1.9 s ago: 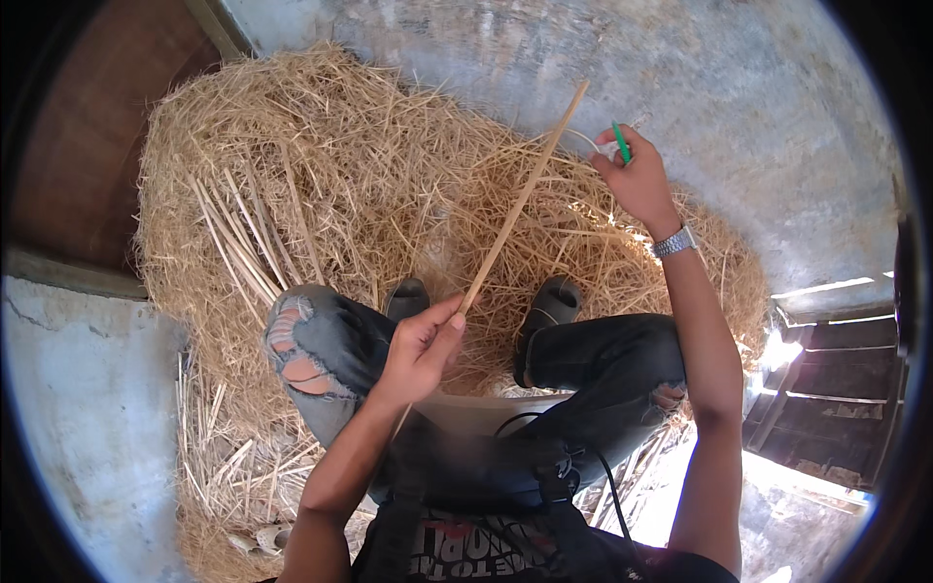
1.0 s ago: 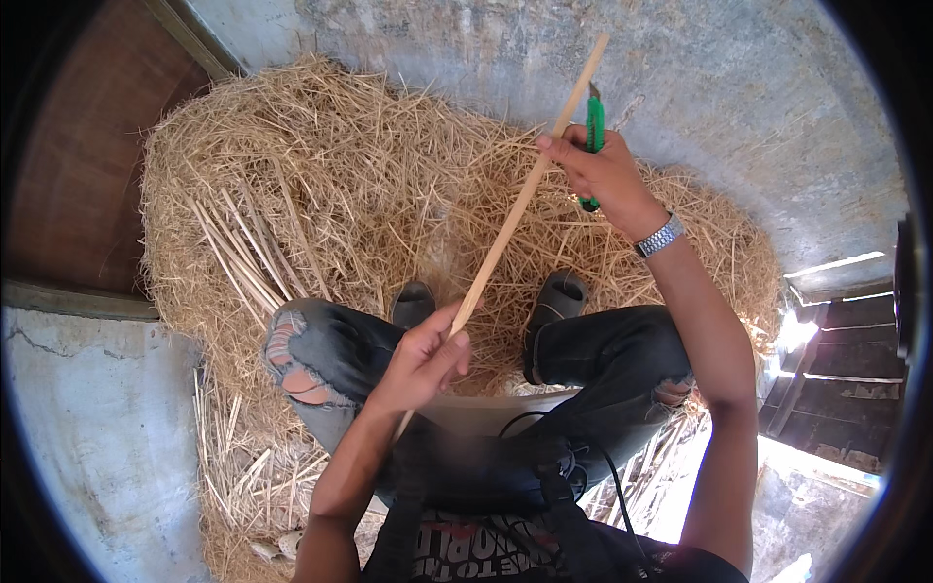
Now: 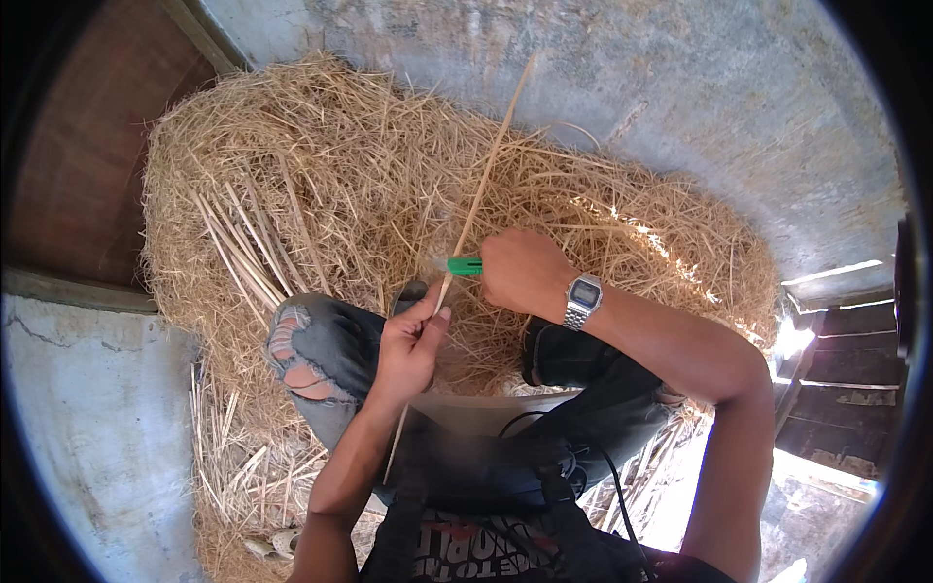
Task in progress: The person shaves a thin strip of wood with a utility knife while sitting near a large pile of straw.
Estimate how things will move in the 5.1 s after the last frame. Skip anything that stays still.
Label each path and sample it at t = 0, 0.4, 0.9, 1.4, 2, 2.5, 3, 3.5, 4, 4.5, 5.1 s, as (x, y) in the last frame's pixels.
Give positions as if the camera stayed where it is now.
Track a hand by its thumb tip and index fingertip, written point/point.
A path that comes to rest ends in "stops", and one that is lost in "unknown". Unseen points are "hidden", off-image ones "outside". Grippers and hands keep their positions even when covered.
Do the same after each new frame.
thin wooden strip: (456, 255) (445, 258) (444, 261) (445, 259) (296, 243) (352, 461) (394, 393) (484, 370) (505, 367) (500, 290) (449, 259)
green utility knife: (466, 267) (470, 263) (464, 269) (466, 259) (727, 227) (554, 445) (590, 368) (666, 348) (704, 335) (593, 243) (457, 362)
left hand: (447, 313)/(445, 277) (438, 311)/(435, 278) (435, 319)/(433, 285) (436, 320)/(434, 288) (324, 299)/(324, 260) (385, 442)/(415, 399) (463, 383)/(489, 356) (346, 391)/(383, 365) (305, 378)/(299, 364) (408, 407)/(414, 415) (415, 368)/(427, 380)
right hand: (495, 280)/(507, 276) (499, 277)/(509, 265) (495, 276)/(502, 266) (494, 267)/(503, 257) (663, 204)/(681, 239) (482, 453)/(503, 392) (538, 357)/(551, 331) (655, 326)/(668, 297) (713, 309)/(731, 278) (558, 239)/(577, 211) (455, 375)/(460, 367)

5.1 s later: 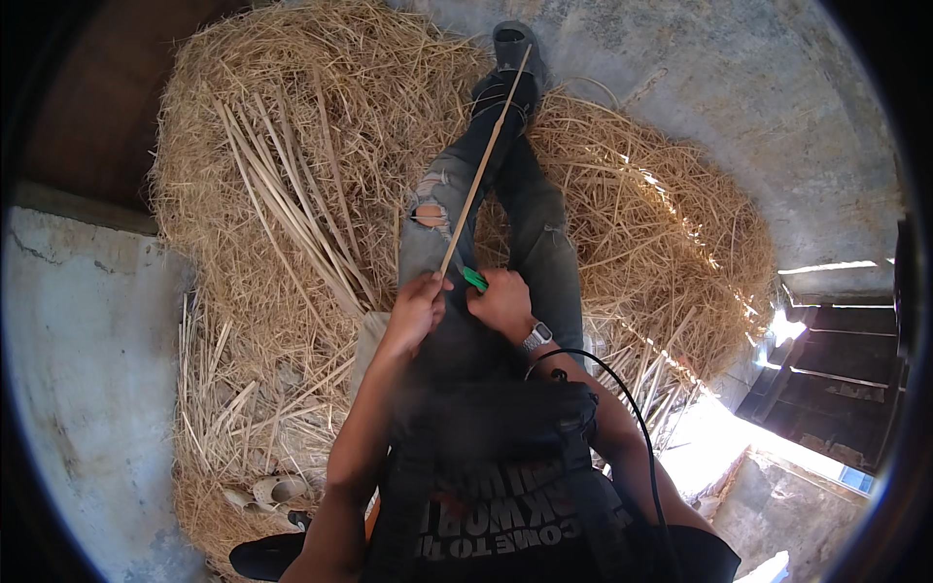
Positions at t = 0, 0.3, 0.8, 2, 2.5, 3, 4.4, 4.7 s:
thin wooden strip: (483, 166) (482, 165) (476, 182) (462, 223) (477, 233) (480, 227) (478, 232) (478, 235)
green utility knife: (475, 278) (461, 273) (460, 275) (491, 209) (493, 233) (500, 216) (520, 194) (531, 183)
left hand: (437, 274)/(447, 288) (440, 272)/(447, 288) (436, 302)/(440, 316) (385, 369)/(391, 387) (405, 356)/(411, 372) (416, 361)/(421, 376) (396, 351)/(406, 368) (396, 350)/(404, 366)
right hand: (473, 292)/(478, 285) (471, 293)/(474, 283) (469, 288)/(474, 280) (493, 226)/(498, 221) (497, 256)/(505, 242) (499, 235)/(512, 232) (498, 197)/(498, 191) (506, 181)/(500, 191)

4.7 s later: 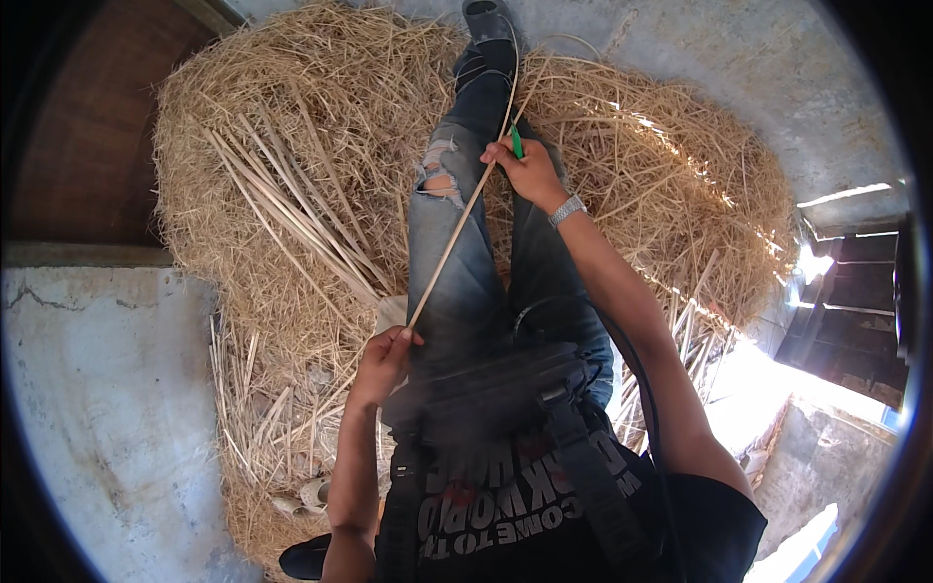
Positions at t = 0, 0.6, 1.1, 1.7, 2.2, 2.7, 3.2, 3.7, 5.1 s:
thin wooden strip: (471, 203) (479, 189) (473, 183) (481, 160) (480, 191) (457, 225) (466, 224) (462, 221) (478, 220)
green utility knife: (516, 143) (624, 141) (509, 191) (474, 246) (483, 222) (485, 199) (533, 192) (507, 184) (521, 152)
left hand: (408, 330)/(420, 345) (412, 332)/(420, 346) (414, 315)/(421, 336) (448, 255)/(457, 274) (434, 318)/(438, 340) (382, 377)/(386, 404) (387, 362)/(386, 386) (384, 350)/(385, 374) (376, 344)/(374, 366)
right hand: (490, 145)/(487, 157) (606, 122)/(597, 125) (506, 213)/(516, 207) (489, 265)/(495, 254) (492, 247)/(502, 237) (499, 213)/(505, 207) (502, 214)/(523, 215) (488, 192)/(486, 177) (496, 165)/(504, 172)

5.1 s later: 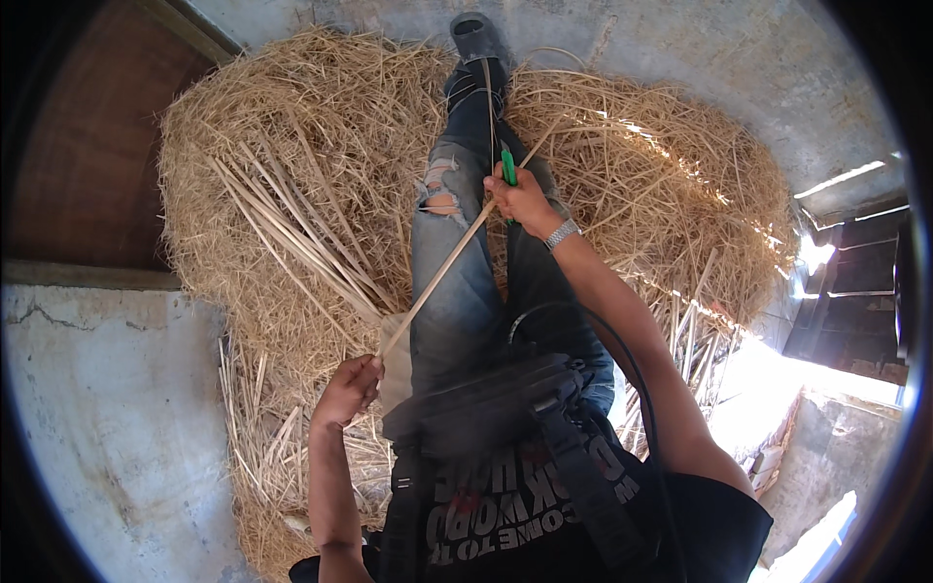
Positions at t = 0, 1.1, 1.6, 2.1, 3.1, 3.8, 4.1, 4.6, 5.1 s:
thin wooden strip: (468, 236) (329, 201) (411, 247) (403, 267) (389, 276) stops
green utility knife: (509, 168) (407, 267) (415, 277) (428, 282) (412, 157) (411, 173) (433, 158) (477, 137) (456, 262)
silver wristwatch: hidden hidden hidden hidden (504, 232) (506, 242) (512, 237) (519, 233) (555, 264)
left hand: (378, 360)/(377, 381) (450, 278)/(449, 278) (395, 305)/(388, 292) (380, 282)/(382, 288) (490, 259)/(502, 265) (482, 257)/(496, 263) (482, 253)/(498, 260) (469, 257)/(484, 268) (466, 196)/(474, 195)
right hand: (485, 182)/(494, 188) (422, 261)/(386, 231) (433, 264)/(413, 254) (446, 260)/(433, 252) (410, 171)/(403, 166) (413, 188)/(407, 170) (423, 173)/(419, 167) (439, 153)/(436, 146) (482, 331)/(468, 339)

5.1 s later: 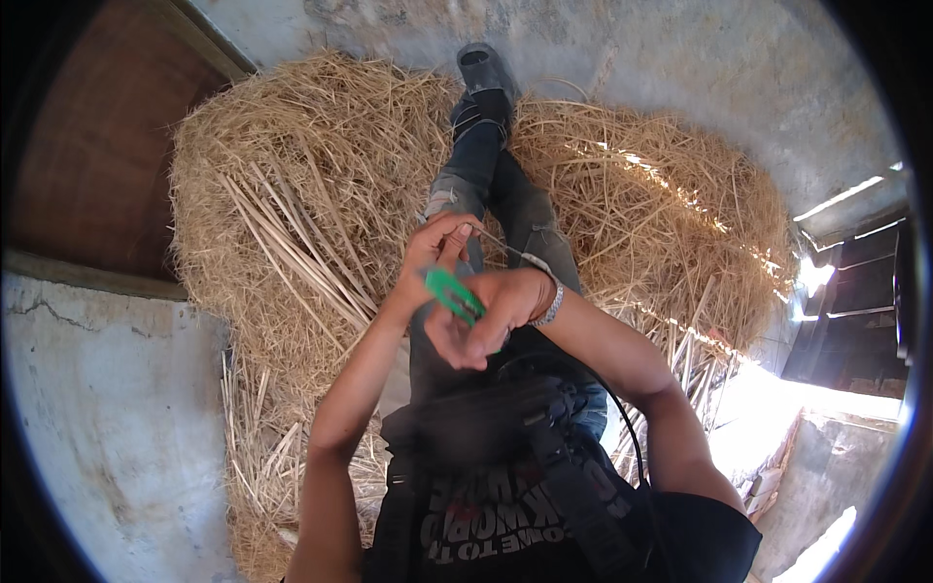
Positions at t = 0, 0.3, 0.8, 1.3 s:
green utility knife: (455, 294) (453, 310) (488, 254) (650, 242)
silver wristwatch: (551, 296) (526, 268) (481, 291) (628, 241)
left hand: (468, 229)/(475, 228) (452, 215)/(465, 208) (441, 246)/(453, 233) (373, 272)/(364, 259)
right hand: (476, 359)/(464, 366) (465, 343)/(465, 343) (484, 294)/(458, 286) (634, 236)/(631, 233)

